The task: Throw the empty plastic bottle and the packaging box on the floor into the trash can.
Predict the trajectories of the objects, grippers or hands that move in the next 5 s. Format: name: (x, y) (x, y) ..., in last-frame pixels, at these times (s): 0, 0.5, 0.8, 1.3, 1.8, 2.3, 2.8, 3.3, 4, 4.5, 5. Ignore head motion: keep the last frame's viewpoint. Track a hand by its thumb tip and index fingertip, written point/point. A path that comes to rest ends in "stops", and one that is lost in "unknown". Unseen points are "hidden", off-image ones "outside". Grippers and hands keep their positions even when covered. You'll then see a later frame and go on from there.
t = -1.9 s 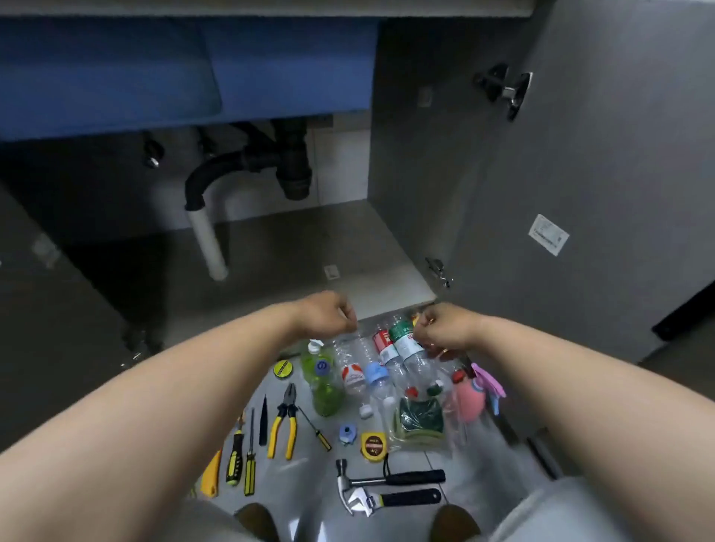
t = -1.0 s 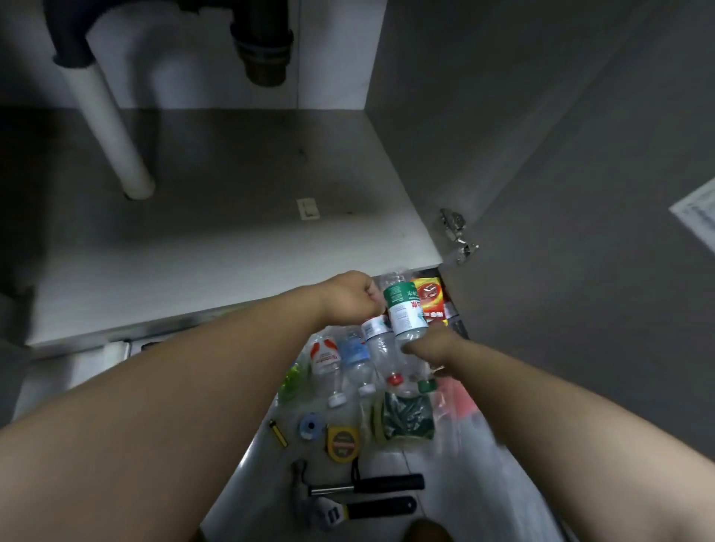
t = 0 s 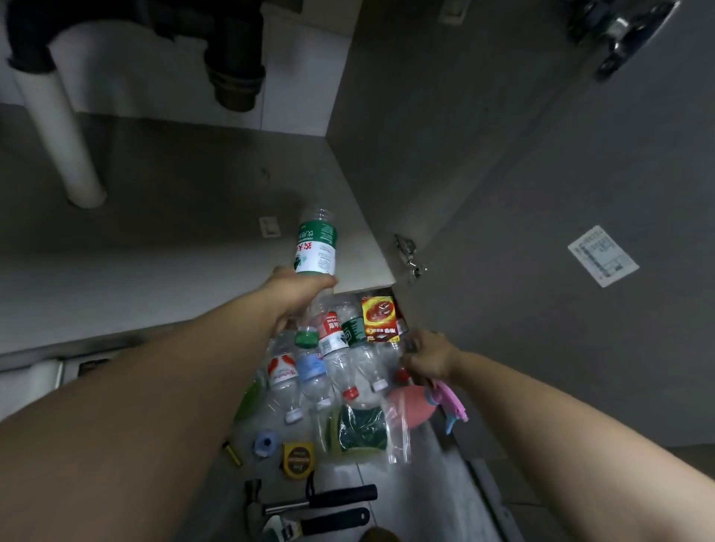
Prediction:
green-capped bottle with green and white label: (314, 266) (324, 281) (323, 282) (433, 373) outside outside outside outside outside stops
red and yellow packaging box: (380, 318) (371, 316) (365, 324) (476, 428) outside outside outside outside outside outside hidden
left hand: (337, 279)/(311, 275) (336, 283)/(325, 294) (336, 282)/(324, 293) (459, 370)/(423, 375) outside outside outside outside outside (492, 431)/(481, 435) (288, 319)/(284, 328)
right hand: (405, 360)/(407, 348) (389, 325)/(382, 298) (379, 325)/(378, 302) (491, 431)/(499, 397) outside outside outside outside outside (599, 540)/(577, 535) (351, 398)/(357, 396)

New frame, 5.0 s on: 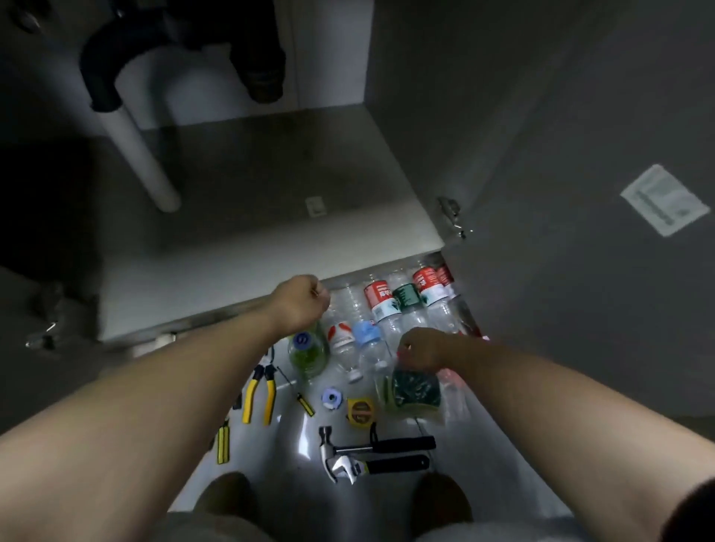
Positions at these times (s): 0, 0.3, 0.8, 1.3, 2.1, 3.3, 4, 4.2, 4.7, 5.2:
clear bottle with light blue label: (368, 334) (368, 334) (368, 320) (357, 273) (324, 264) (665, 459) outside outside outside outside
red-capped bottle with red and white label: (384, 306) (384, 306) (384, 306) (384, 306) (378, 308) outside outside outside outside outside
left hand: (326, 296)/(325, 303) (324, 297)/(326, 304) (326, 301)/(330, 305) (376, 282)/(364, 283) (342, 274)/(328, 278) (699, 541)/(626, 480) outside outside outside outside
right hand: (394, 361)/(402, 359) (362, 358)/(376, 334) (357, 335)/(385, 322) (359, 307)/(365, 305) (371, 337)/(404, 313) outside outside outside outside outside

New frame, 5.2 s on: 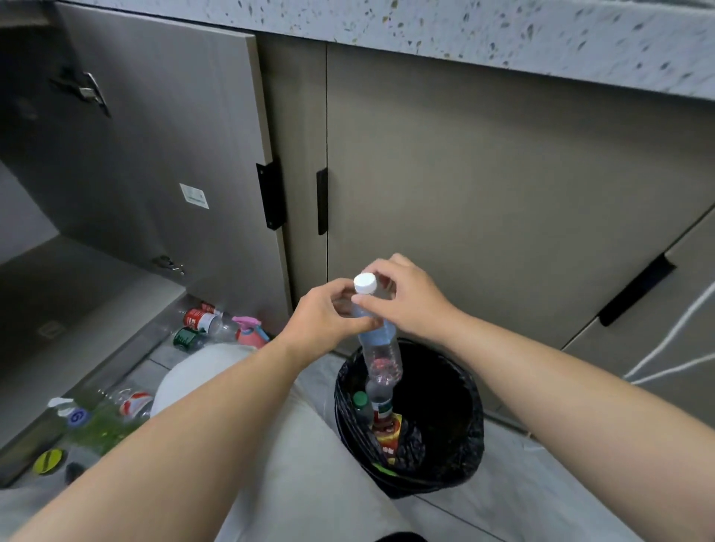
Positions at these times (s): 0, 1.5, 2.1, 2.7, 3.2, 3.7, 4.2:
clear bottle with light blue label: (378, 332) (405, 442) stops
white-capped bottle with dark green label: (191, 341) (191, 341) (191, 341) (191, 341) (191, 347) (140, 330) (23, 349)
left hand: (383, 323)/(374, 292) (352, 319)/(363, 321) (250, 291)/(255, 296) (128, 364)/(131, 373) (156, 380)/(163, 382) (148, 319)/(153, 326) (25, 337)/(40, 348)
right hand: (356, 299)/(363, 284) (433, 387)/(429, 376) (317, 294)/(308, 300) (193, 349)/(198, 342) (191, 366)/(206, 339) (141, 352)/(152, 340) (129, 404)/(152, 382)

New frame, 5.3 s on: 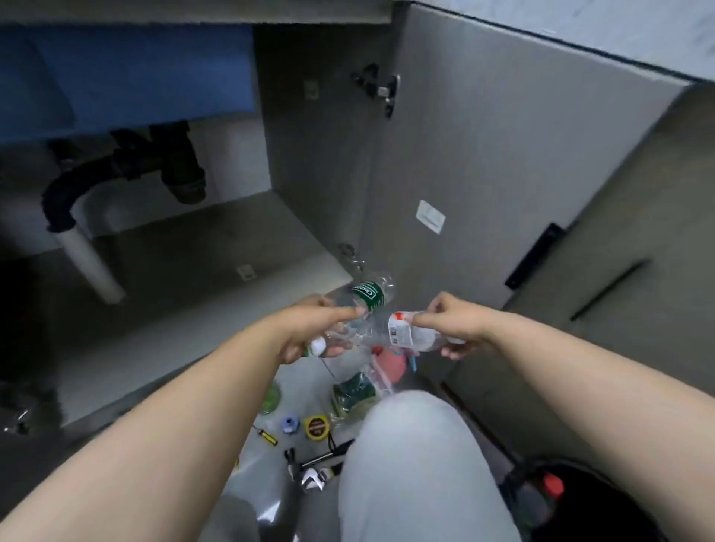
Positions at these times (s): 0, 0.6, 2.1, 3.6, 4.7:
white-capped bottle with dark green label: (357, 307) (523, 408) outside hidden hidden
clear bottle with white and orange-red label: (409, 331) outside hidden hidden hidden
red-capped bottle with red and white label: (354, 319) (354, 319) (354, 319) (354, 319) (324, 336)
left hand: (370, 312)/(347, 312) (540, 430)/(513, 398) (653, 524)/(638, 463) (332, 323)/(335, 328) (340, 336)/(327, 338)
right hand: (408, 319)/(433, 321) (673, 541)/(664, 510) (663, 512)/(690, 506) (377, 338)/(374, 335) (328, 331)/(327, 340)

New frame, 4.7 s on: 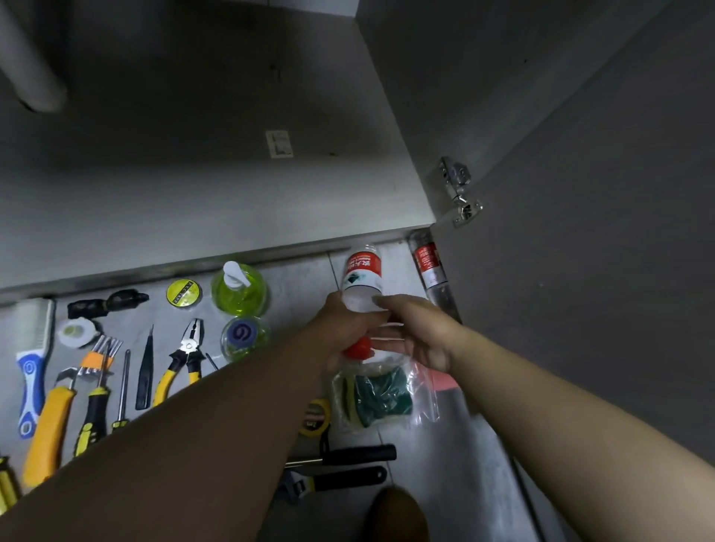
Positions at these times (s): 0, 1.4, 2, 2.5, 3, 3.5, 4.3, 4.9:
red-capped bottle with red and white label: (361, 291) (353, 295) outside outside outside hidden outside outside
red-capped bottle with red and white label: (431, 272) (415, 278) outside outside outside outside stops
left hand: (395, 316)/(368, 302) (376, 324)/(351, 319) outside outside unknown
right hand: (376, 298)/(368, 307) (408, 296)/(453, 276) outside outside outside unknown

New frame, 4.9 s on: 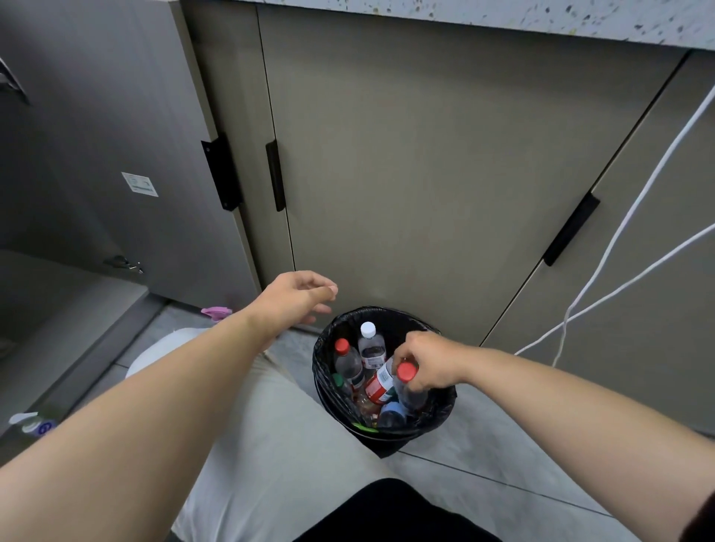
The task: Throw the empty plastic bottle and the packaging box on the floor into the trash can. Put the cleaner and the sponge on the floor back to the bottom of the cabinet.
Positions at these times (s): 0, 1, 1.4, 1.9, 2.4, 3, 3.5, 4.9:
red-capped bottle with red and white label: (410, 387) (374, 396) hidden hidden hidden hidden hidden hidden
pink spray bottle: (217, 314) (217, 314) (209, 327) (170, 322) (132, 313) (92, 313) stops
green soap bottle with white pump: (25, 424) (25, 424) (25, 424) (32, 418) (40, 417) (78, 366) (111, 361) (128, 319)
green cleaner bottle with purple cap: (44, 429) (44, 429) (44, 429) (44, 429) (44, 429) (44, 429) (44, 429) (84, 359)
left hand: (334, 290)/(336, 291) (160, 288)/(170, 292) (31, 371)/(36, 368) (20, 418)/(25, 402) (26, 415)/(32, 408) (79, 355)/(73, 349) (93, 362)/(91, 352) (81, 339)/(69, 350)
right hand: (408, 385)/(394, 370) (268, 322)/(257, 328) (207, 309)/(219, 299) (163, 300)/(182, 298) (128, 293)/(146, 289) (107, 348)/(85, 341) (136, 327)/(130, 328) (109, 373)/(109, 347)

